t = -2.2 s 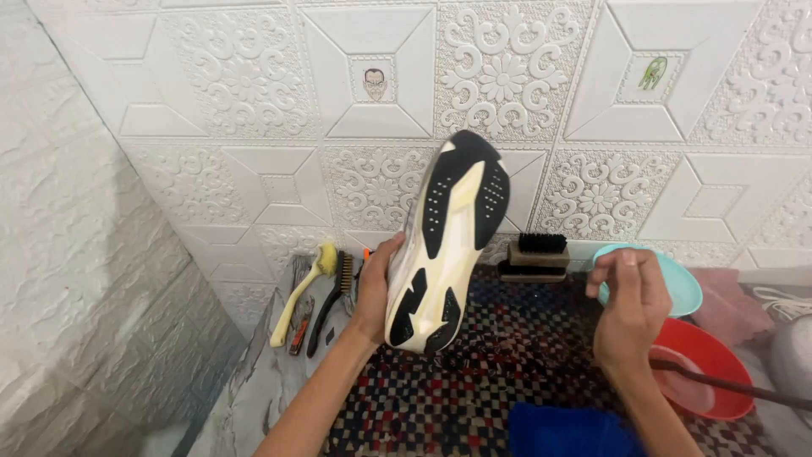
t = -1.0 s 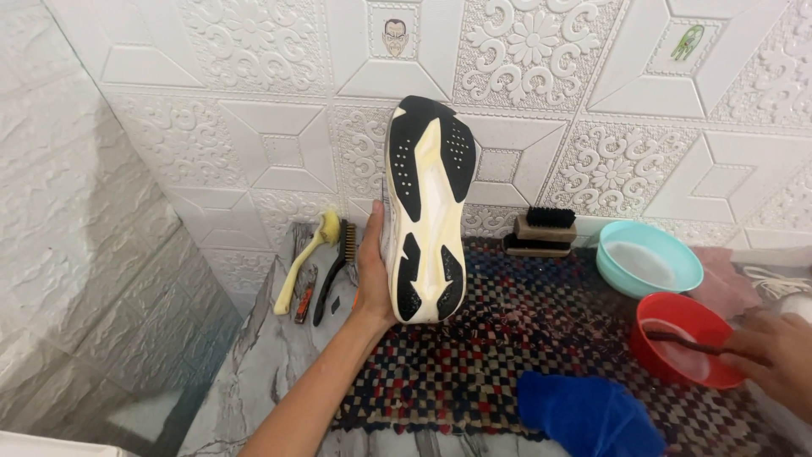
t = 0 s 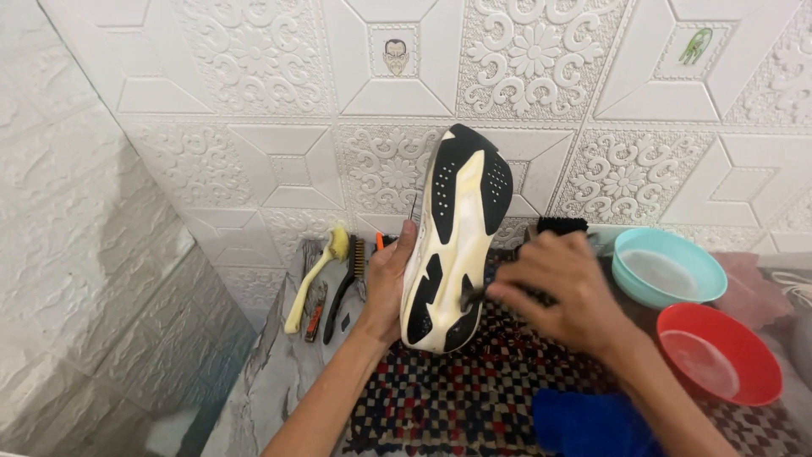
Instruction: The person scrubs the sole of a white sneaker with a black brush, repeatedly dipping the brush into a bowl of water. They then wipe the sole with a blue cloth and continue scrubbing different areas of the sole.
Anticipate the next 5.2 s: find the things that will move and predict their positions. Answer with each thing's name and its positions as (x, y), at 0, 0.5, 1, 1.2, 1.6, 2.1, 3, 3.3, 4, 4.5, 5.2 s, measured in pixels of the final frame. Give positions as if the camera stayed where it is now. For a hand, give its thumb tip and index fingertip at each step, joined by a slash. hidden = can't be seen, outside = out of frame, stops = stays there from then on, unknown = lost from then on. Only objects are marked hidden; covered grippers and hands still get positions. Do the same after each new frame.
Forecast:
white sneaker with black and cream sole: (454, 239) (435, 226) (413, 223) (413, 222) (422, 229) (425, 227) (414, 225) (417, 223) (440, 231) (459, 239) (440, 227)
slim black scrubbing brush: (514, 291) (528, 276) (518, 261) (514, 262) (521, 263) (562, 241) (749, 278) (770, 350) (521, 286) (528, 255) (496, 303)
left hand: (414, 221)/(438, 249) (386, 214)/(420, 242) (365, 228)/(410, 238) (365, 223)/(408, 239) (376, 213)/(420, 240) (384, 212)/(423, 242) (370, 230)/(411, 227) (378, 231)/(418, 226) (405, 210)/(428, 249) (426, 216)/(441, 263) (401, 208)/(421, 251)
right hand: (489, 290)/(496, 287) (516, 273)/(520, 272) (520, 273)/(508, 250) (520, 271)/(502, 252) (530, 270)/(517, 255) (574, 254)/(558, 234) (760, 287)/(761, 269) (798, 365)/(778, 335) (499, 285)/(511, 297) (503, 259)/(505, 257) (463, 311)/(481, 312)

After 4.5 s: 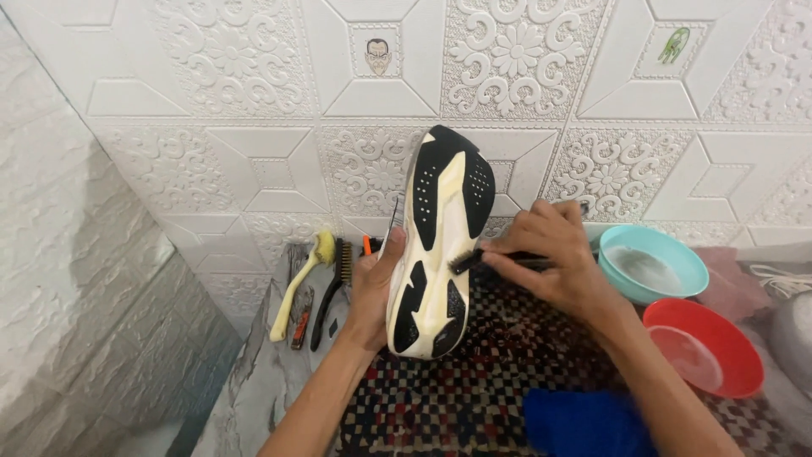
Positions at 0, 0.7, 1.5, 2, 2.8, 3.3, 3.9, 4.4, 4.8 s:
white sneaker with black and cream sole: (440, 241) (421, 230) (435, 236) (424, 230) (394, 220) (383, 211) (386, 211) (359, 210) (406, 223)
slim black scrubbing brush: (507, 256) (476, 306) (508, 243) (484, 294) (499, 268) (509, 255) (468, 285) (466, 314) (479, 277)
left hand: (407, 220)/(423, 266) (381, 212)/(403, 255) (402, 225)/(418, 267) (386, 211)/(409, 253) (347, 214)/(385, 246) (334, 208)/(381, 228) (351, 215)/(377, 243) (310, 215)/(360, 228) (362, 214)/(398, 239)
right hand: (485, 261)/(487, 258) (447, 314)/(464, 314) (478, 245)/(483, 237) (454, 294)/(460, 287) (470, 277)/(473, 267) (482, 250)/(479, 232) (447, 275)/(443, 271) (446, 305)/(447, 306) (457, 277)/(456, 270)

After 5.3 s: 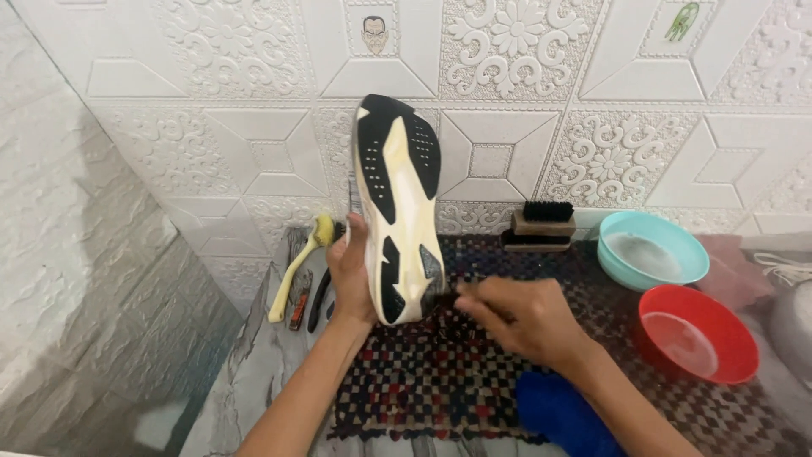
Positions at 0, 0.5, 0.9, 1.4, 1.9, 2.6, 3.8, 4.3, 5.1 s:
white sneaker with black and cream sole: (400, 209) (400, 219) (443, 203) (432, 211) (433, 221) (408, 217) (389, 208) (390, 205) (377, 202)
slim black scrubbing brush: (482, 303) (472, 285) (505, 281) (492, 275) (500, 276) (508, 337) (726, 285) (728, 305) (481, 283)
left hand: (352, 199)/(387, 229) (362, 246)/(400, 221) (444, 265)/(446, 235) (425, 273)/(429, 232) (407, 282)/(410, 242) (396, 278)/(387, 221) (381, 265)/(372, 208) (386, 259)/(357, 212) (372, 262)/(357, 212)
right hand: (460, 301)/(480, 309) (407, 353)/(468, 274) (438, 315)/(502, 266) (434, 321)/(491, 270) (495, 264)/(485, 263) (494, 336)/(480, 318) (734, 290)/(731, 276) (680, 327)/(680, 296) (470, 287)/(463, 263)

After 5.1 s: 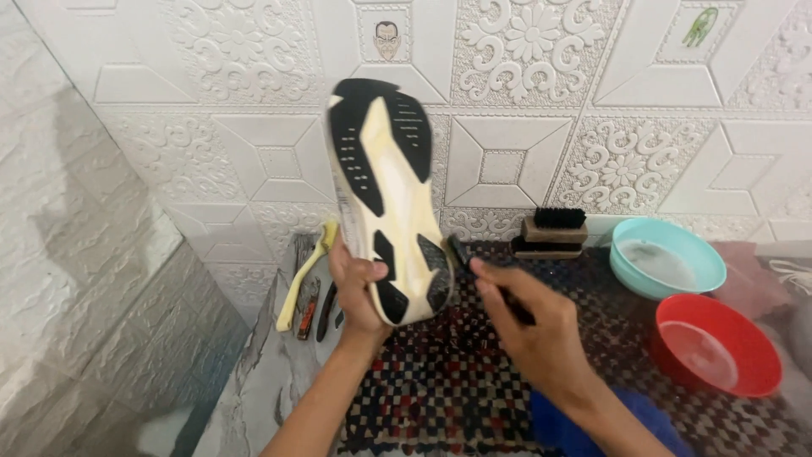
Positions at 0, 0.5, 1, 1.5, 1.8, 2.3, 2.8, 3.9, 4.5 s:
white sneaker with black and cream sole: (387, 202) (442, 224) (444, 227) (444, 227) (446, 226) (444, 223) (419, 206) (376, 205) (351, 208)
slim black scrubbing brush: (495, 284) (518, 271) (490, 309) (492, 297) (488, 301) (516, 258) (481, 309) (456, 289) (455, 323)
left hand: (382, 263)/(365, 212) (404, 274)/(413, 225) (400, 270)/(427, 233) (414, 268)/(432, 229) (417, 271)/(423, 228) (425, 283)/(422, 239) (408, 263)/(395, 219) (389, 260)/(361, 220) (362, 250)/(345, 217)
right hand: (484, 289)/(476, 263) (497, 270)/(499, 270) (475, 315)/(473, 320) (481, 294)/(479, 295) (471, 300)/(475, 302) (486, 266)/(483, 267) (455, 313)/(456, 305) (444, 300)/(433, 277) (457, 319)/(445, 296)

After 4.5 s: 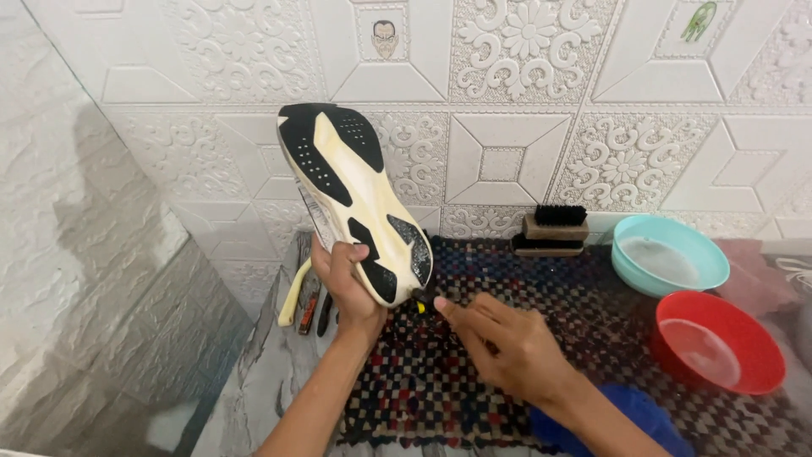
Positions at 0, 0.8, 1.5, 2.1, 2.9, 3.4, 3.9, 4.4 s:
white sneaker with black and cream sole: (354, 203) (475, 252) (472, 245) (406, 199) (403, 204) (361, 212) (336, 205) (349, 202)
slim black scrubbing brush: (457, 320) (486, 324) (474, 319) (485, 309) (478, 311) (458, 294) (519, 255) (487, 262)
left hand: (364, 246)/(348, 212) (451, 276)/(452, 257) (446, 270)/(450, 252) (409, 256)/(396, 210) (406, 252)/(391, 211) (374, 258)/(341, 213) (353, 250)/(336, 220) (373, 250)/(345, 217)
right hand: (459, 316)/(447, 293) (476, 321)/(468, 321) (467, 316)/(458, 324) (477, 301)/(459, 323) (455, 305)/(458, 313) (447, 293)/(453, 295) (515, 256)/(516, 242) (489, 273)/(481, 237)

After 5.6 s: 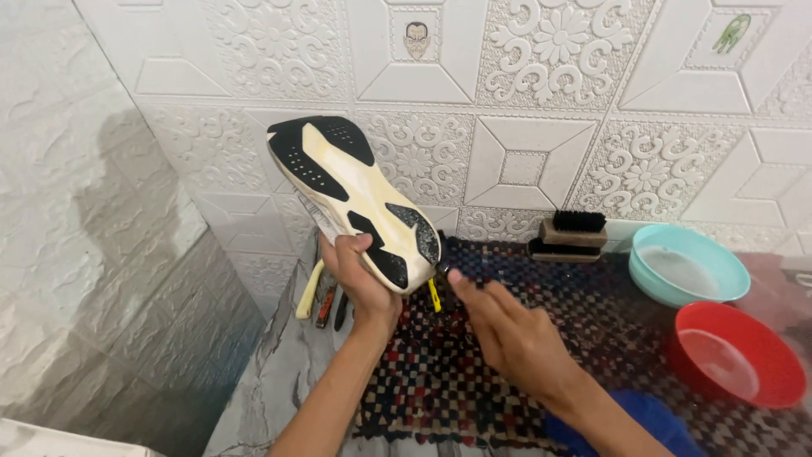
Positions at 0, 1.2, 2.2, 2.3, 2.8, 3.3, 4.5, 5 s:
white sneaker with black and cream sole: (353, 202) (366, 205) (384, 202) (395, 203) (373, 199) (398, 207) (421, 205) (466, 230)
slim black scrubbing brush: (459, 287) (445, 302) (527, 248) (534, 254) (516, 285) (488, 263) (478, 279) (501, 318)
left hand: (365, 239)/(353, 217) (370, 246)/(373, 254) (388, 245)/(378, 200) (402, 249)/(388, 196) (384, 250)/(380, 211) (402, 258)/(390, 205) (419, 268)/(419, 226) (444, 285)/(457, 251)
right hand: (470, 311)/(457, 274) (469, 316)/(434, 288) (530, 250)/(509, 218) (522, 254)/(507, 225) (511, 290)/(504, 255) (485, 273)/(473, 242) (484, 293)/(472, 250) (490, 323)/(502, 313)

